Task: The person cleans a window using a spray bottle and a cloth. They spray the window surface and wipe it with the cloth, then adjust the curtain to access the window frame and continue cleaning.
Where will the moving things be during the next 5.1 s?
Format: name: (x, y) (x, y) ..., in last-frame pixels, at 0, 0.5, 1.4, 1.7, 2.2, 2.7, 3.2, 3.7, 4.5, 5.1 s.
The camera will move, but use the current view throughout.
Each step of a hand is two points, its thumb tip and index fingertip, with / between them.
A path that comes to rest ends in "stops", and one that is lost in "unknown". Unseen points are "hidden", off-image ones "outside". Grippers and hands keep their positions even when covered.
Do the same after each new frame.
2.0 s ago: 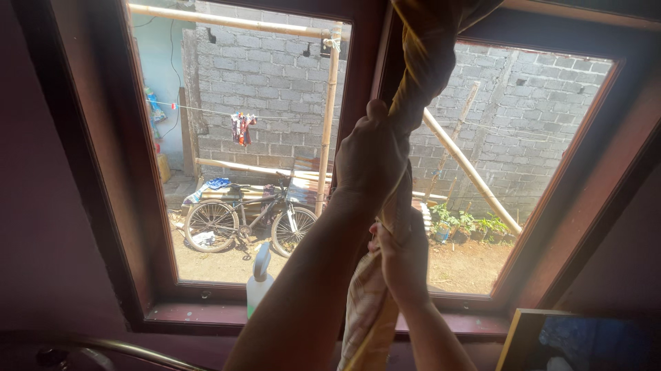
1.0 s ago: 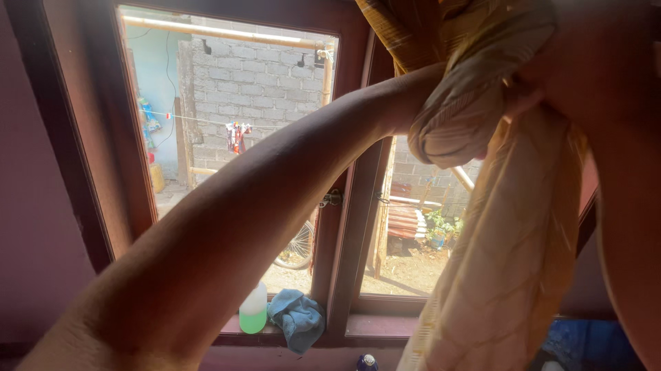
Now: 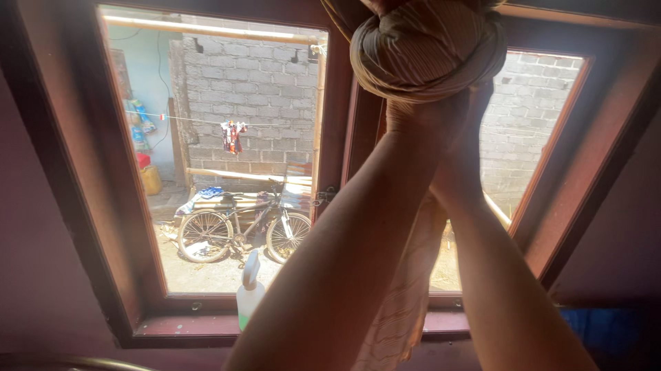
golden patterned curtain: (426, 82) (410, 132) (411, 141) (409, 144) (416, 131) (411, 95) (415, 93) (422, 88) (433, 101) (445, 98)
left hand: (426, 49)/(447, 38) (394, 126)/(402, 127) (416, 127)/(423, 113) (444, 120)/(450, 107) (407, 96)/(401, 82) (417, 85)/(404, 74) (449, 116)/(433, 111) (459, 120)/(447, 109) (434, 110)/(443, 124) (466, 161)/(459, 142)
right hand: (404, 92)/(465, 40) (434, 72)/(445, 58) (436, 85)/(444, 38) (394, 103)/(414, 80) (404, 167)/(432, 134) (400, 133)/(407, 126) (426, 108)/(432, 94) (445, 83)/(436, 73) (434, 103)/(429, 97) (443, 100)/(446, 87)

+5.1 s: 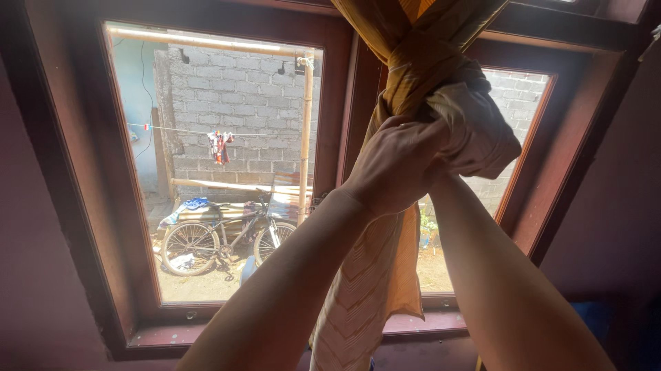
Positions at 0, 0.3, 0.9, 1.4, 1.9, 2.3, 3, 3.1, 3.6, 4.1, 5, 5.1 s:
golden patterned curtain: (429, 103) (421, 105) (410, 120) (391, 145) (385, 139) (384, 143) (380, 147) (381, 148) (377, 145) (380, 146) (388, 168) (389, 176)
left hand: (449, 162)/(443, 143) (452, 128)/(460, 110) (435, 180)/(430, 172) (407, 245)/(407, 217) (363, 225)/(330, 186) (382, 197)/(342, 135) (361, 220)/(324, 185) (372, 238)/(329, 186) (359, 249)/(344, 224) (357, 261)/(345, 253) (369, 243)/(341, 215) (371, 240)/(337, 211)
right hand: (427, 105)/(429, 94) (429, 108)/(429, 93) (405, 135)/(408, 116) (377, 149)/(381, 131) (402, 162)/(405, 146) (402, 142)/(407, 114) (391, 188)/(396, 171) (396, 192)/(413, 168) (342, 230)/(357, 219) (349, 234)/(372, 219) (356, 225)/(408, 203) (356, 227)/(407, 202)

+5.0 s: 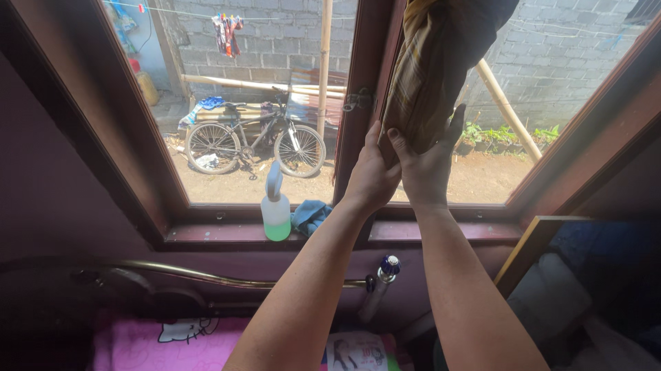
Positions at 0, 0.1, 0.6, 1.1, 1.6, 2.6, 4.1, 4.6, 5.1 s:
golden patterned curtain: (439, 57) (440, 68) (433, 109) (535, 48) stops
spray bottle of green cleaner: (276, 207) (276, 207) (276, 207) (276, 207) (276, 207) (276, 208) (174, 129) (261, 149) (178, 207)
left hand: (405, 155)/(372, 120) (409, 151)/(368, 115) (373, 163)/(350, 129) (321, 211)/(318, 194) (303, 233)/(305, 221) (284, 224)/(278, 213) (257, 77)/(255, 76) (330, 99)/(331, 99) (289, 135)/(303, 138)
right hand: (393, 132)/(462, 105) (392, 134)/(462, 104) (357, 156)/(403, 118) (335, 194)/(352, 171) (310, 218)/(333, 194) (274, 207)/(290, 191) (300, 89)/(333, 56) (356, 113)/(394, 88) (293, 164)/(317, 134)

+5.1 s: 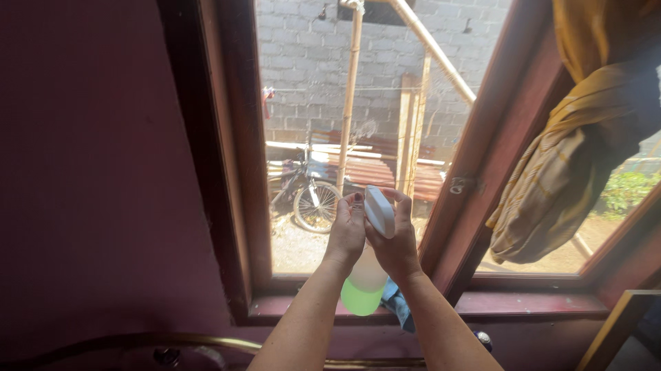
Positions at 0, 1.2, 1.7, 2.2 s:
spray bottle of green cleaner: (369, 258) (340, 321) (375, 313) (337, 270)
left hand: (358, 194)/(364, 197) (328, 254)/(314, 258) (360, 264)/(348, 269) (349, 260)/(329, 252)
right hand: (365, 220)/(385, 193) (335, 281)/(355, 258) (375, 282)/(401, 263) (325, 267)/(350, 235)

